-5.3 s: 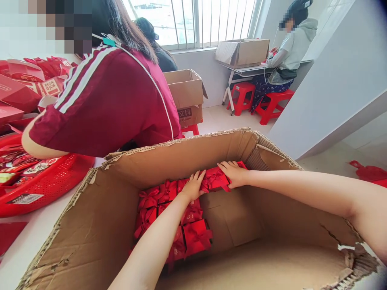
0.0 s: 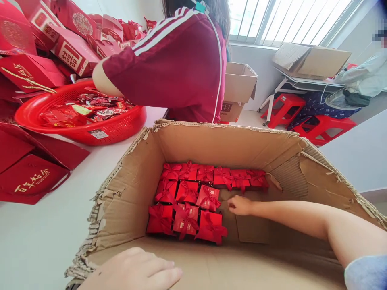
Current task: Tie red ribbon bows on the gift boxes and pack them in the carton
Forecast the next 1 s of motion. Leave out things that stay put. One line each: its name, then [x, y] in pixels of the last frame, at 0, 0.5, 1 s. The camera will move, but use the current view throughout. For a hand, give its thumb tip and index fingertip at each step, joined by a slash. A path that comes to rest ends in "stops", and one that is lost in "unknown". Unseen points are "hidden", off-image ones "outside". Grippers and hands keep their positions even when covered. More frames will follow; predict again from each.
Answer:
right hand: [226, 207]/[225, 202] [224, 207]/[225, 205] outside

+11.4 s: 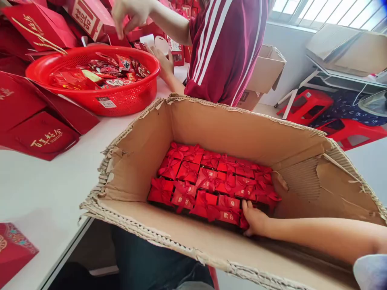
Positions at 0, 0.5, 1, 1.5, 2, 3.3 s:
small red gift box with ribbon bow: hidden hidden [240, 153] [280, 207] [276, 215] [272, 225]
right hand: [250, 232]/[242, 205] [241, 225]/[234, 198] [226, 216]/[178, 53] [302, 225]/[264, 190] [290, 238]/[261, 207] [262, 224]/[261, 218]

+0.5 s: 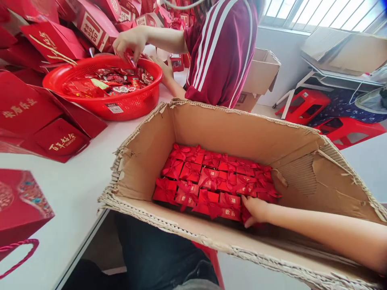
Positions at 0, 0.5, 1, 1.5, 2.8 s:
small red gift box with ribbon bow: hidden [237, 147] [280, 203] [277, 212] [274, 222]
right hand: [243, 221]/[236, 196] [226, 193]/[188, 72] [301, 218]/[264, 187] [290, 232]/[262, 204] [263, 221]/[263, 215]

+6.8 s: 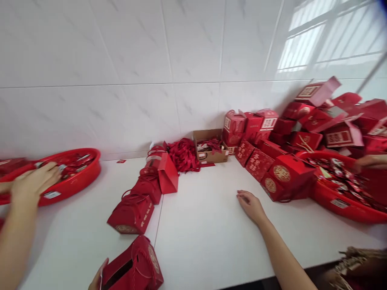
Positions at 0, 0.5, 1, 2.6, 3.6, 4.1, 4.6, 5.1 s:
red gift box with rope handles: hidden [115, 253] [113, 254] [123, 246] [123, 246] [123, 246] [123, 246] hidden
red gift box with clear window: [168, 173] [168, 173] [168, 173] [168, 173] [167, 163] [231, 156] [218, 176] [216, 186]
right hand: [238, 197]/[236, 197] [239, 201]/[237, 200] [240, 200]/[237, 200] [239, 198]/[236, 199] [163, 173]/[168, 160] [238, 146]/[237, 146] [224, 155]/[225, 155] [225, 151]/[224, 155]

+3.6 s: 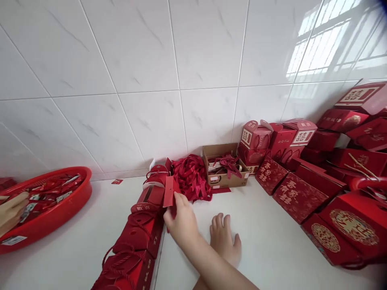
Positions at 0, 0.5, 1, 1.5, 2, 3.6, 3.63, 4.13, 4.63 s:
red gift box with clear window: [171, 192] [267, 191] [245, 218] [239, 228] [241, 226] [237, 188] [237, 188] [237, 188] [236, 193]
white printed card tag: hidden hidden hidden hidden hidden [257, 164] [258, 164] [257, 167] [236, 183]
left hand: [235, 238]/[230, 218] [232, 225]/[228, 214] [237, 187]/[238, 185] [239, 198]/[240, 203] [240, 199]/[240, 203] [232, 176]/[230, 168] stops
right hand: [165, 210]/[173, 189] [283, 180]/[278, 176] [254, 187]/[254, 186] [250, 175]/[247, 180] [222, 158]/[217, 160] [266, 163]/[275, 160] [266, 163]/[276, 159] [264, 165]/[272, 160] [242, 179]/[240, 176]

